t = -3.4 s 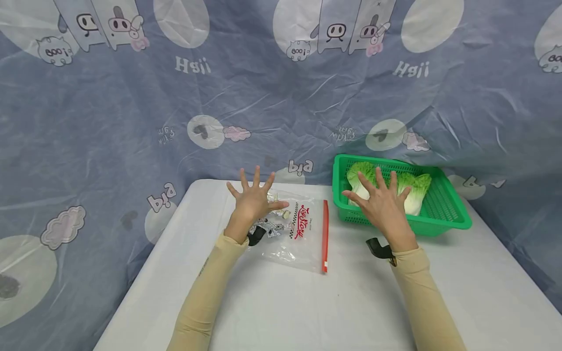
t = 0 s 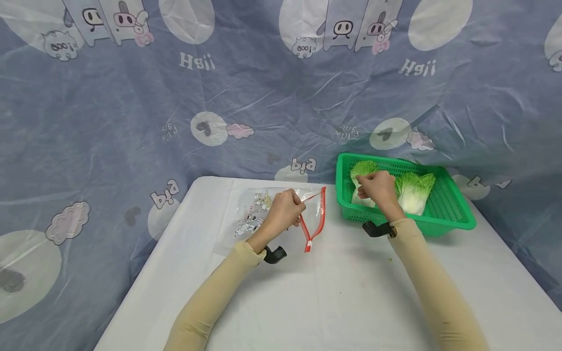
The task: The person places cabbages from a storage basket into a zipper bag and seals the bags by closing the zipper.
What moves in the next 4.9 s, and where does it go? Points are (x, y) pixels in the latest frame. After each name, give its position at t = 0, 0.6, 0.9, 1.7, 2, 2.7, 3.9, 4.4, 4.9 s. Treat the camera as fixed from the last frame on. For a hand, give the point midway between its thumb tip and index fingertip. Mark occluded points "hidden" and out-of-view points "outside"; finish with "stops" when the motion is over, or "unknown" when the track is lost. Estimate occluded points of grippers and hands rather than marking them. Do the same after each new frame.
clear zipper bag with red seal: (272, 218) (272, 220) (270, 221) (270, 221) (271, 219) (272, 219) (282, 221) (283, 223) (289, 227)
napa cabbage: (364, 182) (364, 182) (364, 183) (376, 173) (377, 167) (335, 190) (325, 203) (316, 217) (317, 224)
left hand: (308, 206) (311, 211) (311, 211) (310, 211) (310, 209) (309, 201) (312, 196) (312, 193) (322, 199)
right hand: (362, 183) (372, 188) (371, 193) (380, 180) (389, 168) (343, 191) (334, 208) (322, 221) (325, 221)

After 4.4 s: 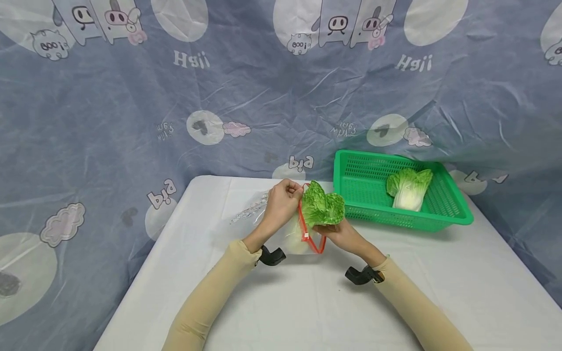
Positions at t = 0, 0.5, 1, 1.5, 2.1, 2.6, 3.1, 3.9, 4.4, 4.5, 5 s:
clear zipper bag with red seal: (279, 221) (285, 225) (286, 229) (292, 231) (288, 230) (289, 228) (298, 226) (310, 212) (307, 198) (307, 197) (303, 197)
napa cabbage: (313, 215) (312, 222) (313, 225) (311, 228) (311, 226) (309, 226) (310, 223) (317, 210) (310, 199) (309, 199) (304, 201)
left hand: (308, 191) (319, 197) (324, 199) (329, 203) (326, 203) (323, 202) (320, 209) (296, 220) (283, 186) stops
right hand: (319, 218) (322, 219) (324, 222) (327, 230) (338, 219) (344, 204) (351, 196) (363, 190) (358, 182) (356, 180) (349, 172)

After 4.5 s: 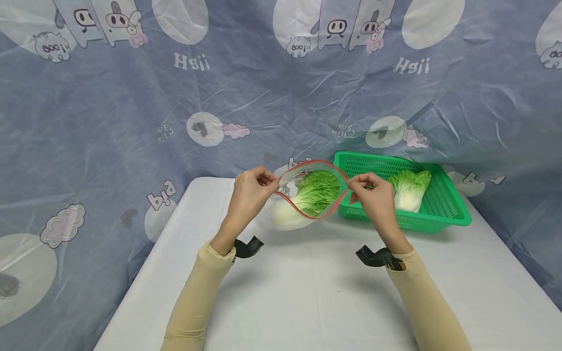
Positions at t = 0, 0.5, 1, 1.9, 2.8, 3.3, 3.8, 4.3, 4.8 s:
clear zipper bag with red seal: (306, 198) (303, 197) (299, 202) (298, 216) (275, 212) (272, 223) stops
napa cabbage: (308, 200) (303, 202) (302, 207) (303, 219) (274, 210) (275, 224) stops
left hand: (282, 184) (284, 183) (285, 188) (293, 182) (292, 190) (309, 205) stops
right hand: (355, 181) (349, 173) (347, 167) (338, 181) (322, 188) (384, 178) (425, 184) (416, 194) (410, 193)

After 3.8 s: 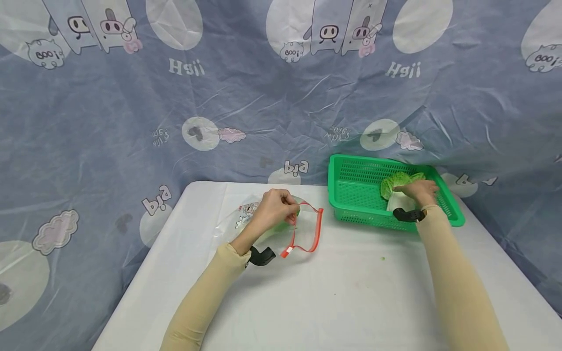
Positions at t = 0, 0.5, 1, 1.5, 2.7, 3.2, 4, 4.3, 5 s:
clear zipper bag with red seal: (268, 225) (267, 226) (268, 226) (268, 225) (268, 224) (269, 225) (270, 228) (272, 225) (280, 230)
napa cabbage: (402, 192) (401, 192) (396, 186) (395, 171) (323, 211) (312, 223) (302, 228) stops
left hand: (304, 209) (304, 210) (304, 210) (304, 208) (303, 202) (307, 204) (310, 203) (307, 201) (322, 213)
right hand: (419, 186) (410, 196) (404, 195) (408, 175) (327, 218) (317, 228) (306, 227) (308, 227) unknown

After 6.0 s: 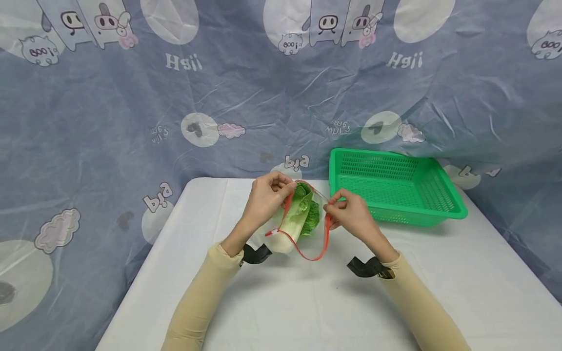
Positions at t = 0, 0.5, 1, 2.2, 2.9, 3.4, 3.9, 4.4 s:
clear zipper bag with red seal: (294, 222) (321, 217) (325, 211) (296, 207) (290, 223) (293, 222) (293, 207) (290, 192)
napa cabbage: hidden (332, 233) (330, 235) (285, 230) (288, 242) (291, 243) (285, 228) (287, 209)
napa cabbage: (294, 217) (317, 208) (325, 201) (297, 201) (297, 221) (299, 213) (292, 200) (288, 185)
left hand: (302, 186) (298, 205) (292, 196) (288, 175) (301, 187) (271, 168) (259, 161) (252, 158)
right hand: (332, 206) (356, 184) (373, 178) (349, 176) (309, 196) (340, 203) (360, 202) (352, 179)

